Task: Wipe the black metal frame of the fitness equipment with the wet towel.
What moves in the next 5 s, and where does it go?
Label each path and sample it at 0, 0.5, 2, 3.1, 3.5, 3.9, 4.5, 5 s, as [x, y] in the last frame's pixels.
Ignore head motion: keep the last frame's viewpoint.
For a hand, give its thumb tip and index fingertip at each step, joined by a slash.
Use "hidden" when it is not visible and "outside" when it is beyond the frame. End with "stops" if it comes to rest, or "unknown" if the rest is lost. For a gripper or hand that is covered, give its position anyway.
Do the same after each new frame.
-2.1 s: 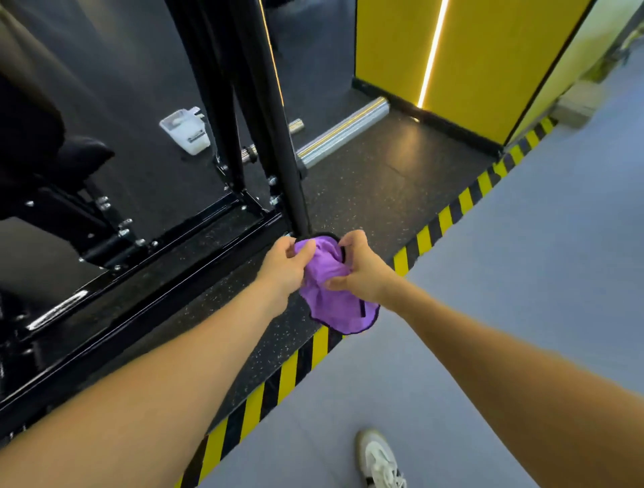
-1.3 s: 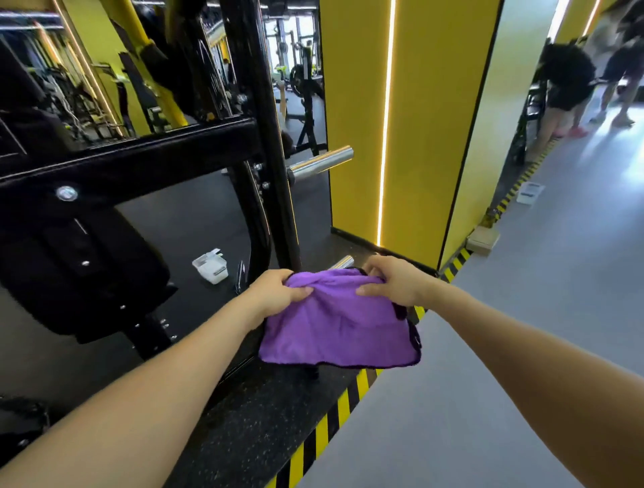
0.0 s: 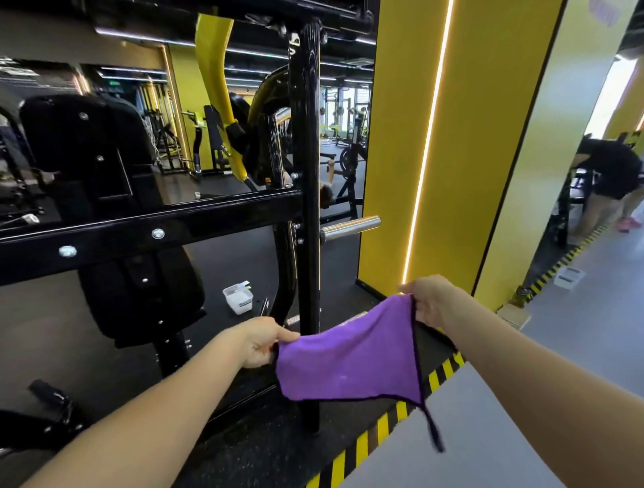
purple towel with black edging: [352, 357] [310, 324] [258, 292] [391, 156] [382, 130] [356, 119] [314, 111] [300, 79]
left hand: [296, 345]/[293, 332] [254, 300]/[252, 299] [236, 286]/[236, 257] [388, 121]/[390, 138] [371, 118]/[368, 116] [344, 110]/[344, 110] [320, 92]/[315, 86] [315, 94]/[315, 64]
right hand: [394, 294]/[397, 297] [359, 292]/[368, 293] [271, 283]/[277, 255] [388, 155]/[388, 146] [383, 127]/[382, 120] [357, 115]/[355, 109] [317, 107]/[309, 101] [303, 91]/[298, 75]

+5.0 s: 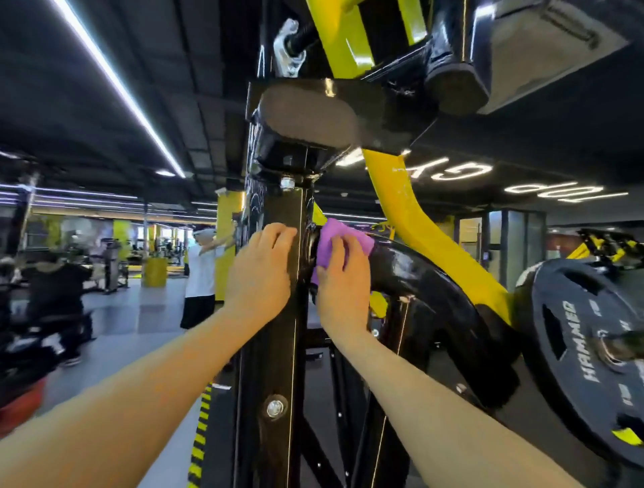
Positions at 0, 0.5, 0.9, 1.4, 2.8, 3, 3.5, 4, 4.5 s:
purple towel with black edging: [340, 244] [363, 258] [341, 229] [338, 230] [450, 274] [396, 244] [406, 259] [469, 319] [476, 329]
left hand: [286, 270]/[291, 224] [293, 287]/[288, 233] [294, 287]/[289, 234] [301, 280]/[293, 227] [368, 282]/[370, 240] [365, 284]/[367, 244] [369, 277]/[372, 236] [390, 337]/[405, 297] [395, 396]/[407, 344]
right hand: [322, 264]/[336, 239] [346, 285]/[354, 247] [312, 256]/[328, 217] [317, 253]/[329, 217] [429, 290]/[436, 263] [387, 267]/[381, 235] [412, 300]/[395, 262] [461, 346]/[459, 311] [453, 341]/[475, 310]

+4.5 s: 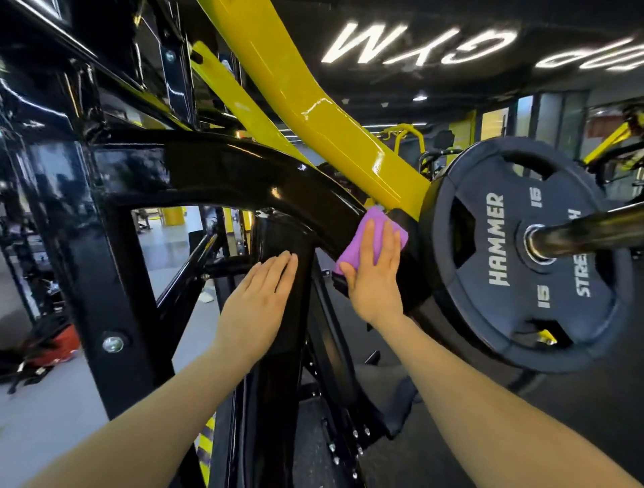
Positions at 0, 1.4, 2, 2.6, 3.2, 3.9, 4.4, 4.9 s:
purple towel with black edging: [371, 241] [374, 282] [387, 264] [359, 272] [365, 281] [307, 273] [290, 333] outside
left hand: [269, 322]/[282, 266] [265, 313]/[282, 260] [267, 306]/[287, 258] [262, 310]/[281, 257] [272, 309]/[290, 259] [271, 311]/[285, 280] [239, 373]/[250, 345] outside
right hand: [344, 257]/[372, 219] [355, 297]/[396, 269] [375, 276]/[412, 245] [336, 285]/[375, 263] [354, 291]/[386, 278] [310, 289]/[311, 254] [305, 343]/[289, 321] outside/[292, 466]

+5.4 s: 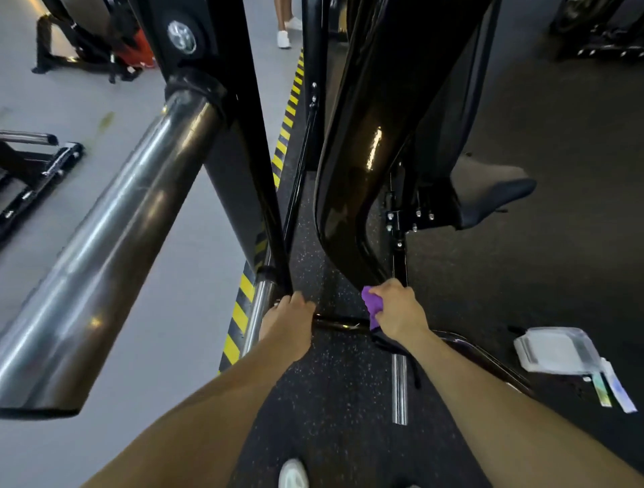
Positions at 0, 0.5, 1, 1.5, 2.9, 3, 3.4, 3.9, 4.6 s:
purple towel with black edging: [373, 307] [359, 340] [344, 320] [345, 317] [318, 315] [330, 318] [347, 321] [348, 326] [340, 321]
left hand: [305, 322]/[313, 302] [330, 347]/[332, 329] [324, 326]/[324, 317] [349, 323]/[342, 308] [317, 324]/[310, 311] [329, 327]/[323, 312] [341, 329]/[348, 313] [342, 329]/[353, 320] [333, 326]/[344, 315]
right hand: [378, 313]/[370, 287] [363, 342]/[355, 326] [349, 319]/[346, 313] [362, 324]/[361, 315] [362, 326]/[361, 321] [362, 326]/[361, 321] [368, 330]/[367, 318] [372, 333]/[376, 320] [376, 329]/[379, 321]

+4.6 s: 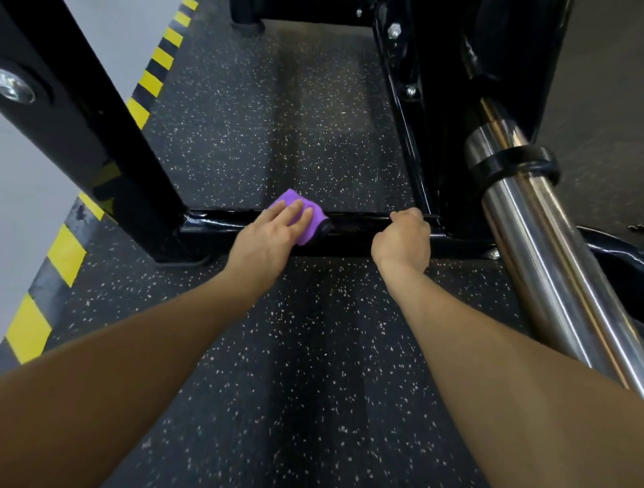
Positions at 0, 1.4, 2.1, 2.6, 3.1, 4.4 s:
purple towel with black edging: [300, 216] [313, 240] [284, 230] [411, 159] outside [559, 217]
left hand: [282, 230]/[309, 197] [298, 260]/[329, 250] [265, 219]/[269, 211] [384, 177]/[399, 141] outside [567, 221]/[546, 207]
right hand: [395, 228]/[398, 212] [369, 253]/[383, 232] [342, 228]/[341, 206] [494, 143]/[464, 130] outside outside

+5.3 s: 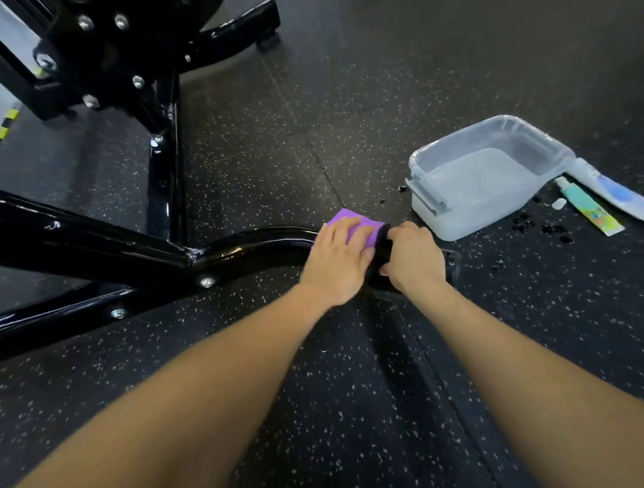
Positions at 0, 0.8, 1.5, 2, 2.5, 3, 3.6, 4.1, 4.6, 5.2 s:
purple towel with black edging: [355, 229] [339, 227] [432, 241] [438, 247] [382, 245] [286, 228] [267, 248] [260, 233] [240, 238] [389, 247]
left hand: [368, 245]/[363, 229] [352, 238]/[338, 223] [432, 241]/[419, 238] [427, 277]/[443, 253] [358, 271]/[389, 255] [266, 257]/[285, 231] [251, 235]/[273, 229] [192, 243]/[203, 218] [202, 253]/[202, 227] [342, 256]/[350, 221]
right hand: [390, 254]/[390, 238] [434, 275]/[440, 243] [451, 286]/[447, 273] [462, 291]/[464, 280] [457, 272]/[448, 257] [348, 256]/[342, 232] [232, 243]/[258, 228] [254, 270]/[252, 219] [234, 261]/[235, 214] [377, 276]/[394, 223]

